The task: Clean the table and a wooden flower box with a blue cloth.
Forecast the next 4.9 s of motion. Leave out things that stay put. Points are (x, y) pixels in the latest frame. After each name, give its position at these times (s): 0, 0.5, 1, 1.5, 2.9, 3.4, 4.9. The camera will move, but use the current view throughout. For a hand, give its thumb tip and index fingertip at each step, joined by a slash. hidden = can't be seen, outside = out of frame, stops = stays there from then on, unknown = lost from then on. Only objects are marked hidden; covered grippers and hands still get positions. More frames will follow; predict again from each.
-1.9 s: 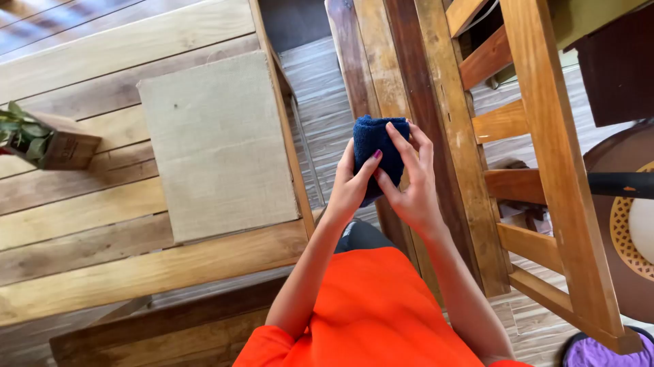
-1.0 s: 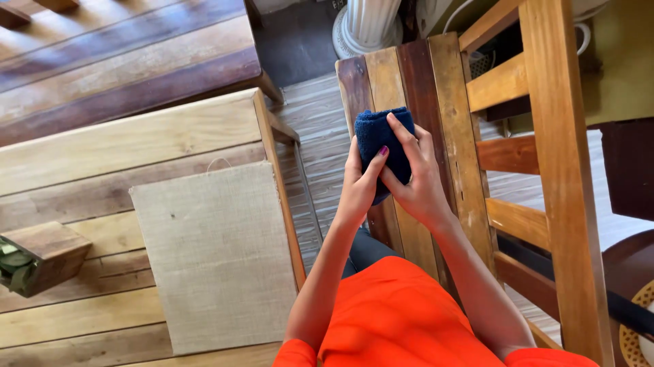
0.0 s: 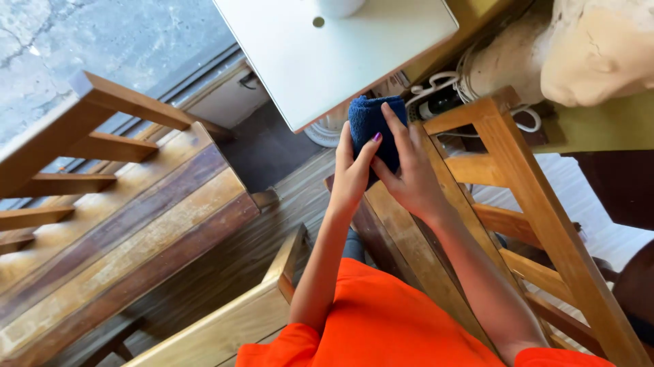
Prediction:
blue cloth: (376, 129) (423, 148) (428, 136) (383, 64) (326, 67) (331, 81) (329, 104)
left hand: (376, 138)/(369, 115) (422, 153)/(417, 133) (426, 142)/(423, 128) (368, 80)/(373, 68) (264, 80)/(264, 76) (272, 75)/(271, 65) (302, 69)/(306, 46)
right hand: (374, 159)/(387, 105) (419, 174)/(447, 123) (421, 156)/(444, 112) (386, 71)/(400, 24) (326, 62)/(338, 41) (327, 75)/(343, 52) (317, 104)/(310, 82)

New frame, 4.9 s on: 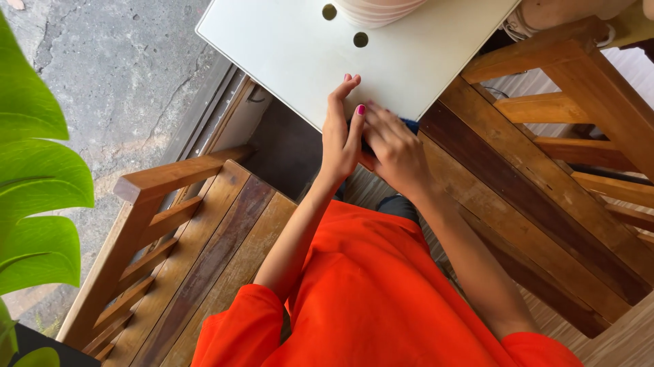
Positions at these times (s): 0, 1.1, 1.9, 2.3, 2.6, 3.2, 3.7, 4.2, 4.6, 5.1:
blue cloth: (393, 131) (367, 106) (384, 103) (371, 91) (369, 109) (366, 98) (404, 69) (364, 104) (402, 77) (381, 78)
left hand: (359, 109)/(354, 81) (326, 112)/(320, 95) (349, 94)/(344, 75) (349, 82)/(328, 49) (356, 86)/(344, 57) (348, 86)/(326, 54) (357, 85)/(344, 64) (338, 87)/(332, 92) (348, 87)/(344, 91) (342, 86)/(333, 89)
right hand: (377, 132)/(366, 115) (365, 109)/(361, 76) (381, 111)/(379, 82) (349, 79)/(344, 49) (375, 117)/(370, 92) (343, 103)/(338, 80) (397, 67)/(406, 41) (345, 112)/(339, 86) (398, 81)/(406, 48) (375, 84)/(384, 48)

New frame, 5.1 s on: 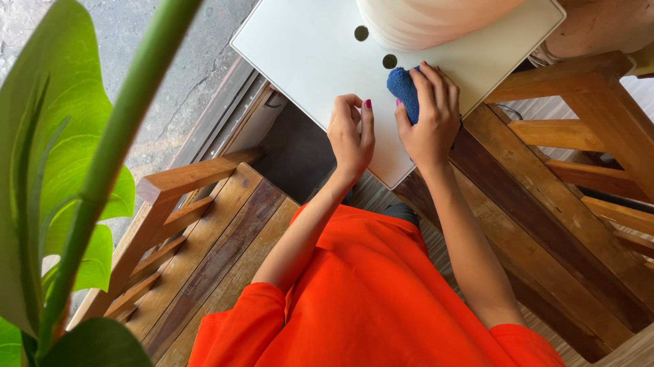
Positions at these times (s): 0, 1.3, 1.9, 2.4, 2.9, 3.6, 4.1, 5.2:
blue cloth: (408, 99) (450, 106) (396, 130) (418, 95) (390, 139) (363, 127) (340, 114) (424, 105)
left hand: (368, 103)/(359, 106) (368, 114)/(356, 94) (363, 114)/(359, 97) (363, 114)/(359, 98) (367, 115)/(357, 98) (319, 122)/(308, 107) (315, 118)/(306, 108) (408, 111)/(403, 90)
right hand: (401, 103)/(413, 71) (451, 106)/(461, 84) (365, 129)/(368, 108) (404, 93)/(425, 74) (390, 143)/(387, 117) (345, 131)/(347, 108) (312, 114)/(303, 92) (420, 111)/(431, 82)

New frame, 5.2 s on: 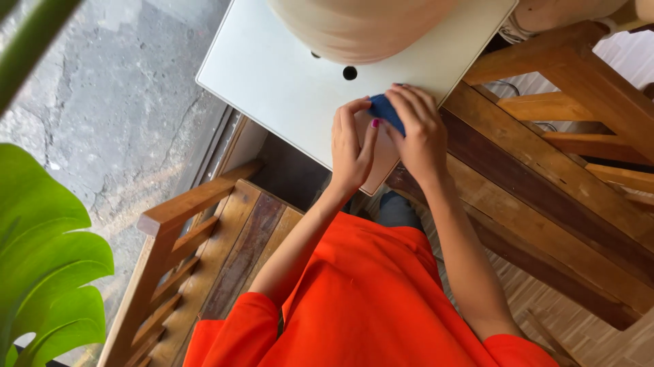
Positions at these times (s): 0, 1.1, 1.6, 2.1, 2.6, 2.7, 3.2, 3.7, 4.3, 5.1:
blue cloth: (388, 113) (486, 12) (433, 80) (454, 38) (468, 7) (448, 25) outside (453, 68) (454, 50) (453, 50)
left hand: (374, 122)/(366, 102) (439, 60)/(437, 37) (427, 58)/(418, 32) (431, 55)/(419, 30) (430, 53)/(415, 29) (428, 58)/(410, 32) (452, 64)/(431, 26) (447, 56)/(418, 17) (452, 58)/(413, 13) (435, 65)/(415, 26)
right hand: (386, 119)/(391, 91) (475, 19)/outside (436, 96)/(432, 67) (444, 46)/(456, 5) (449, 14)/outside (436, 23)/outside outside (454, 80)/(448, 53) (421, 71)/(421, 43) (424, 75)/(418, 43)

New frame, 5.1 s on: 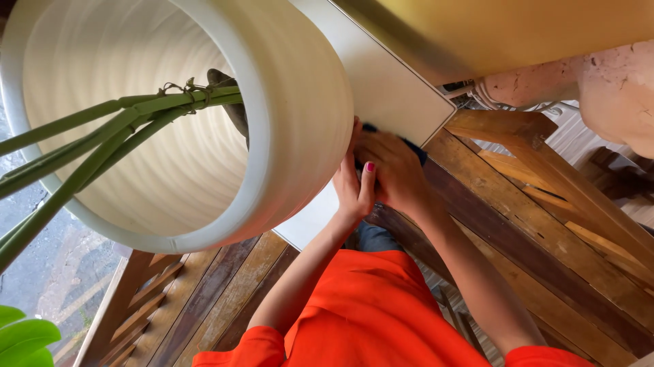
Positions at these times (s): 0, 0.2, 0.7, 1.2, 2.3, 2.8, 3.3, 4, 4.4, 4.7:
blue cloth: (388, 150) (383, 155) (390, 150) (416, 193) (471, 262) (557, 274) (580, 326) outside outside (599, 360)
left hand: (369, 162)/(353, 126) (371, 160)/(368, 133) (373, 158)/(354, 125) (401, 193)/(388, 161) (461, 248)/(471, 237) (519, 249)/(523, 250) (579, 308)/(565, 300) outside/(609, 344) (582, 345)/(594, 327) (575, 347)/(579, 332)
right hand: (362, 167)/(355, 141) (390, 172)/(382, 150) (361, 158)/(360, 140) (417, 171)/(415, 151) (481, 273)/(492, 267) (556, 300)/(590, 312) (623, 361)/outside outside/(632, 365) outside outside

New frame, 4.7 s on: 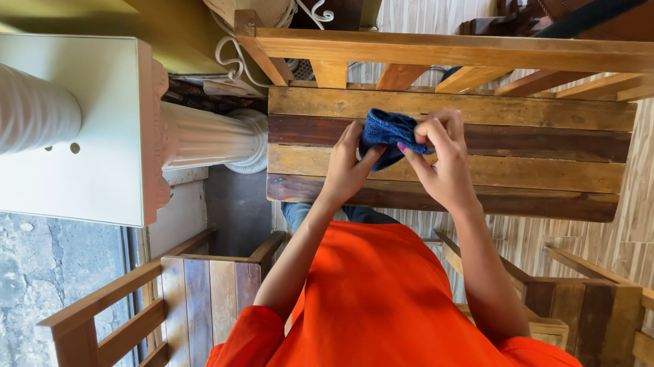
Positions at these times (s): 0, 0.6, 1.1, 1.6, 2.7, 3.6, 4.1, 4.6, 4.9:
blue cloth: (389, 138) (397, 181) (374, 155) (369, 158) (294, 168) (295, 174) (310, 158) (330, 164) (341, 162)
left hand: (381, 146)/(372, 131) (403, 180)/(398, 131) (383, 148)/(381, 133) (369, 154)/(364, 141) (285, 160)/(281, 154) (296, 164)/(290, 164) (285, 152)/(283, 152) (322, 153)/(318, 152) (340, 163)/(327, 155)
right hand: (402, 146)/(421, 143) (404, 132)/(403, 136) (396, 140)/(394, 126) (375, 147)/(379, 132) (305, 153)/(312, 148) (307, 162)/(300, 155) (343, 141)/(339, 131) (337, 167)/(335, 155) (354, 159)/(365, 157)

